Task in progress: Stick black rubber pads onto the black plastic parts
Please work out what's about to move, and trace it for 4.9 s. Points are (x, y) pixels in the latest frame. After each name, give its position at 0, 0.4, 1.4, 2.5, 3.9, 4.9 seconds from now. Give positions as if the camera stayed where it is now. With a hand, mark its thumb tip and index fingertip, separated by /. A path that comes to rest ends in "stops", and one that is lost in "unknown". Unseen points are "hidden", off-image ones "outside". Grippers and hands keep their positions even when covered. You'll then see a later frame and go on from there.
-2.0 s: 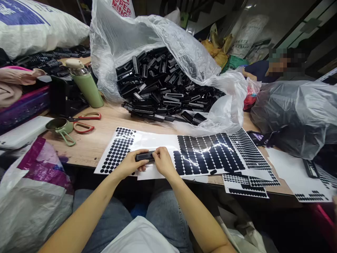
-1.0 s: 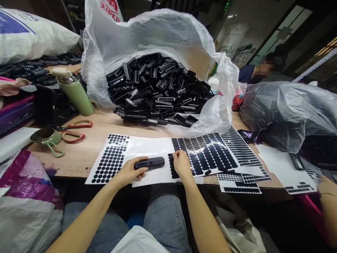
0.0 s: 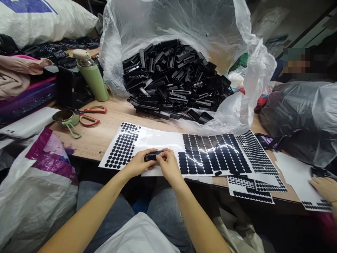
black plastic part: hidden hidden hidden hidden (122, 153) (151, 161)
left hand: (158, 161)/(158, 150) (158, 161)/(158, 150) (157, 161)/(158, 150) (32, 149)/outside (121, 145)/(126, 153) (150, 155)/(149, 162)
right hand: (158, 155)/(157, 158) (158, 155)/(157, 158) (158, 155)/(157, 158) (162, 154)/(166, 154) (130, 146)/(130, 150) (181, 153)/(185, 158)

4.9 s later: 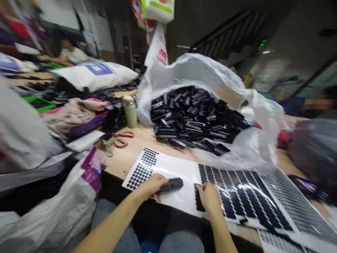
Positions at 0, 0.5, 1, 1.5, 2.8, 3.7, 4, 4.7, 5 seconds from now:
black plastic part: (169, 186) (170, 187) (172, 188) (173, 188) (171, 178) (169, 182) (169, 182) hidden hidden
sheet of oblong black rubber pads: (216, 190) (216, 190) (216, 190) (216, 190) (216, 190) (216, 190) (216, 190) (216, 190) (204, 185)
left hand: (169, 180)/(167, 187) (169, 189)/(169, 186) unknown

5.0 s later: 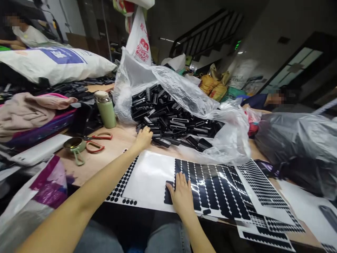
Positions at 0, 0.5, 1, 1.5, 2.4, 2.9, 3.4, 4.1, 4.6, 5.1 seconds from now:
black plastic part: hidden (119, 153) (121, 177) (122, 181) (129, 190) (122, 185) (127, 186) (150, 178) hidden hidden
sheet of oblong black rubber pads: (189, 185) (189, 183) (189, 183) (189, 183) (189, 183) (189, 183) (189, 183) (189, 183) (188, 178) (193, 181)
left hand: (153, 138)/(155, 137) (118, 152)/(118, 153) (119, 171)/(122, 174) (120, 174)/(123, 178) (132, 180)/(132, 185) (121, 177)/(121, 184) (125, 179)/(125, 185) (150, 171)/(149, 174) unknown
right hand: (168, 184)/(175, 174) (136, 183)/(135, 184) (137, 188)/(134, 187) (135, 188)/(134, 188) (138, 183)/(136, 186) (142, 184)/(142, 177) (157, 195)/(148, 198) (253, 196)/(258, 200) (238, 180)/(244, 185) (219, 183)/(219, 183)

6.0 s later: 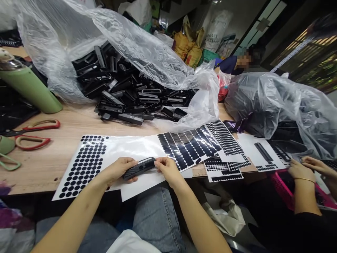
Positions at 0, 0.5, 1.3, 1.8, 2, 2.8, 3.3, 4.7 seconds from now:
black plastic part: hidden hidden hidden hidden hidden (66, 146) (90, 166) (138, 173)
right hand: (155, 161)/(156, 164) (154, 162)/(156, 165) (151, 164)/(157, 164) (144, 166)/(149, 163) (142, 169)/(146, 168) (105, 148)/(103, 149) (101, 160)/(101, 165) (154, 167)/(157, 170)

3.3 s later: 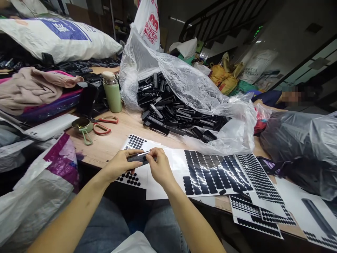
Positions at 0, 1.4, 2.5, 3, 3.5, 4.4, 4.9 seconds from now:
black plastic part: (140, 157) (170, 176) (164, 178) hidden hidden hidden hidden
black plastic part: hidden hidden hidden hidden hidden (148, 155) (159, 160)
left hand: (143, 162)/(144, 152) (168, 182)/(171, 170) (161, 185)/(164, 171) unknown
right hand: (149, 155)/(148, 158) (186, 175)/(187, 180) (180, 176)/(185, 173) (167, 176)/(168, 176) (158, 160)/(157, 161) (157, 151)/(157, 154) (167, 157)/(166, 158)

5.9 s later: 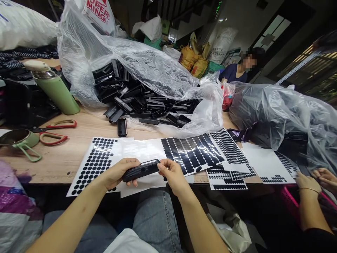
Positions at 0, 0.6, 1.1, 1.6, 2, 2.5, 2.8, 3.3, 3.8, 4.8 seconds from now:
black plastic part: (142, 170) (142, 172) (113, 184) hidden hidden hidden hidden hidden hidden hidden
black plastic part: (122, 127) (122, 127) (122, 127) (121, 128) (110, 131) (108, 160) (114, 161) (142, 165) (142, 165) (147, 169)
left hand: (142, 162)/(139, 169) (143, 164)/(140, 170) (114, 173)/(112, 180) (120, 130)/(118, 126) (105, 129)/(106, 132) (103, 152)/(108, 154) (109, 151)/(113, 156) (138, 159)/(139, 163) (138, 159)/(138, 162) (148, 162)/(147, 166)
right hand: (158, 164)/(161, 168) (161, 166)/(160, 169) (148, 170)/(155, 165) (134, 172)/(134, 173) (111, 155)/(111, 155) (115, 153)/(115, 156) (121, 154)/(120, 158) (165, 172)/(168, 169) (167, 171)/(166, 174) (164, 165)/(166, 168)

